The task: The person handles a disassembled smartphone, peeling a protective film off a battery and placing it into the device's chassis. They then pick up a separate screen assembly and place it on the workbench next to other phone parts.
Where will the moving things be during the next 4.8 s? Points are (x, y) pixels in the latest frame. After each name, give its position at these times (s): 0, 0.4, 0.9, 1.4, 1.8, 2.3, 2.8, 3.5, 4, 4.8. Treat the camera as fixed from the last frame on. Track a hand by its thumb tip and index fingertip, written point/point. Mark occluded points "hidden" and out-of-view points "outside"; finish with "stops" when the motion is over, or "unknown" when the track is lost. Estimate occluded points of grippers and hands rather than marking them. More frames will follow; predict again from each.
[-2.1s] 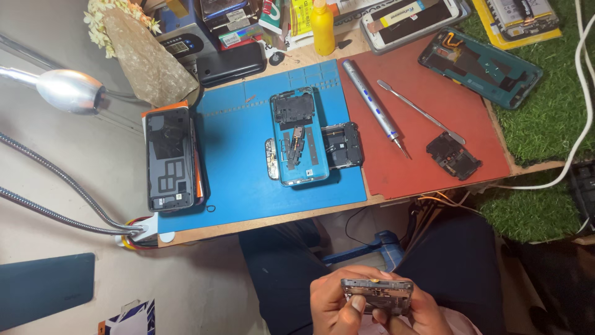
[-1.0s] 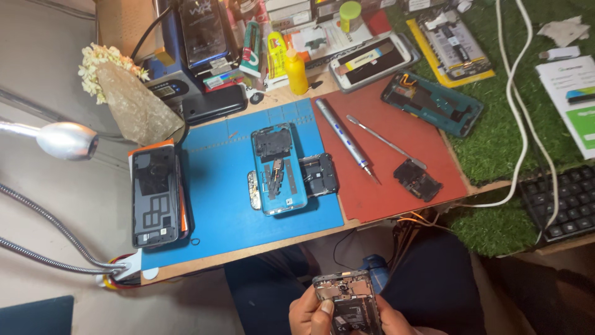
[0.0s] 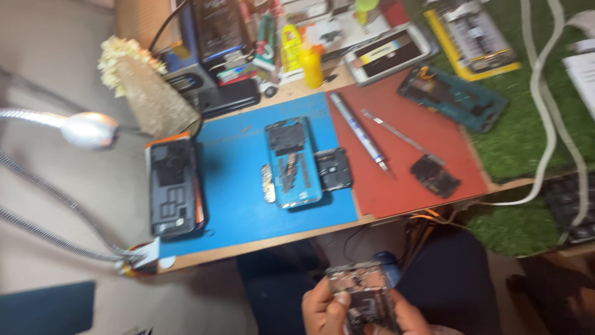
disassembled smartphone with gold-printed black screen: (363, 301) (367, 306) (366, 309) (363, 309) (361, 309) (364, 312) (364, 315) (362, 303) (362, 298) (353, 298)
left hand: (341, 296)/(356, 278) (340, 300)/(361, 284) (341, 301)/(357, 294) (340, 302)/(355, 289) (341, 301)/(353, 290) (347, 309)/(358, 291) (344, 307)/(359, 295) (339, 297)/(356, 279) (339, 288)/(357, 275) (344, 288)/(363, 269)
right hand: (379, 323)/(371, 289) (376, 326)/(369, 291) (380, 325)/(372, 300) (376, 314)/(384, 296) (376, 315)/(386, 297) (387, 306)/(371, 306) (378, 329)/(376, 302) (373, 329)/(368, 290) (373, 324)/(362, 285) (377, 324)/(354, 284)

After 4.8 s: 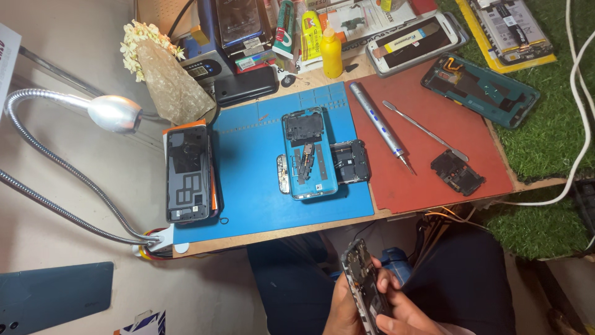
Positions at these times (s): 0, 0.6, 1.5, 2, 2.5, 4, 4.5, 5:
disassembled smartphone with gold-printed black screen: (366, 291) (361, 289) (369, 286) (374, 291) (375, 293) (361, 303) (367, 300) (370, 293)
left hand: (359, 281)/(378, 263) (352, 273)/(373, 254) (381, 296)/(355, 249) (381, 312)/(372, 256) (388, 314)/(370, 255) (350, 334)/(377, 273) (355, 332)/(381, 269) (377, 316)/(368, 257)
right hand: (390, 318)/(366, 278) (378, 316)/(393, 304) (394, 314)/(391, 290) (400, 298)/(393, 290) (399, 299)/(397, 294) (371, 324)/(378, 304) (381, 309)/(380, 305) (395, 311)/(389, 299)

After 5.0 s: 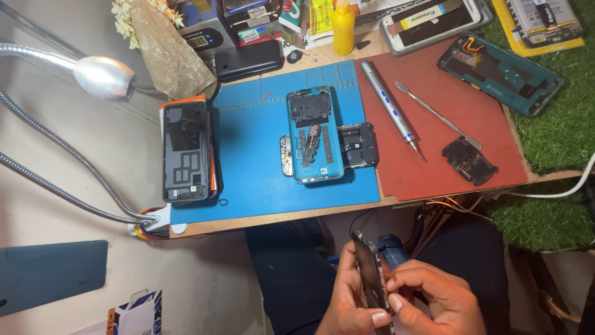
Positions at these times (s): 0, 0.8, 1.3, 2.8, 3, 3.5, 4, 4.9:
left hand: (380, 306)/(372, 246) (396, 309)/(368, 240) stops
right hand: (397, 300)/(392, 288) (408, 300)/(406, 286) (411, 302)/(409, 288) (411, 302)/(409, 286) (411, 301)/(409, 286) (410, 301)/(407, 291) stops

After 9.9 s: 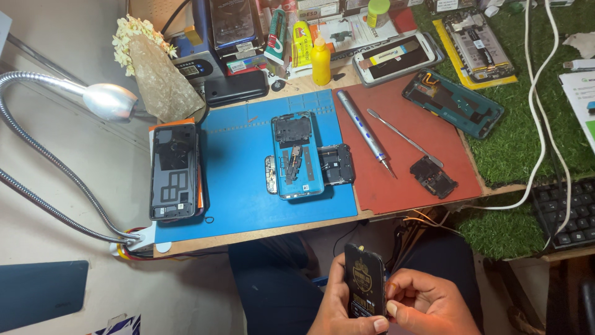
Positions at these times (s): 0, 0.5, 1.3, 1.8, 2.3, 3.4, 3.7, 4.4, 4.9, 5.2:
disassembled smartphone with gold-printed black screen: (366, 291) (366, 290) (368, 288) (368, 288) (368, 288) (367, 288) (367, 289) (369, 287) (369, 286) (363, 278)
left hand: (381, 315)/(364, 253) (380, 316)/(364, 252) (382, 313)/(363, 250) (382, 314)/(363, 250) (383, 313)/(363, 251) (381, 313)/(362, 250) (381, 313)/(361, 250) (383, 313)/(363, 250) (387, 310)/(362, 248) (374, 281)/(347, 239)
right hand: (393, 305)/(390, 297) (393, 304)/(390, 295) (395, 304)/(392, 293) (394, 305)/(391, 294) (395, 304)/(391, 296) (396, 304)/(390, 296) (395, 304)/(390, 296) (397, 304)/(392, 295) (407, 301)/(395, 286) (391, 305)/(385, 265)

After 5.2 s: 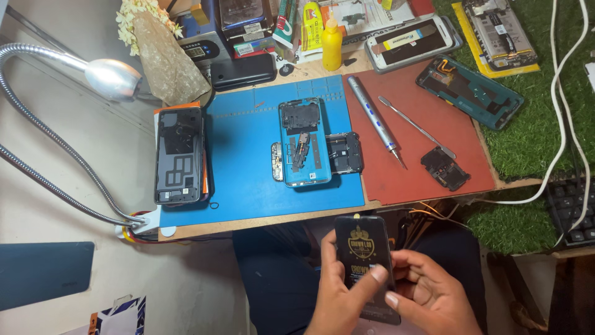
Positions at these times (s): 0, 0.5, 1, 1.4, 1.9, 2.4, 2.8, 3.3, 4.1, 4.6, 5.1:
disassembled smartphone with gold-printed black screen: (367, 268) (367, 264) (367, 268) (364, 266) (360, 275) (356, 279) (364, 282) (365, 282) stops
left hand: (379, 271)/(352, 229) (359, 262)/(349, 229) (358, 266)/(348, 234) (358, 265)/(346, 235) (368, 274)/(350, 237) (363, 280)/(354, 239) (370, 290)/(368, 246) (373, 292)/(369, 246) (378, 293)/(369, 242) (379, 295)/(371, 246) (378, 295)/(371, 247)
right hand: (395, 295)/(390, 256) (395, 286)/(392, 248) (397, 280)/(391, 256) (394, 280)/(390, 257) (379, 292)/(373, 267) (373, 299)/(367, 272) (386, 289)/(381, 281) (388, 291)/(385, 284) (393, 295)/(391, 291) stops

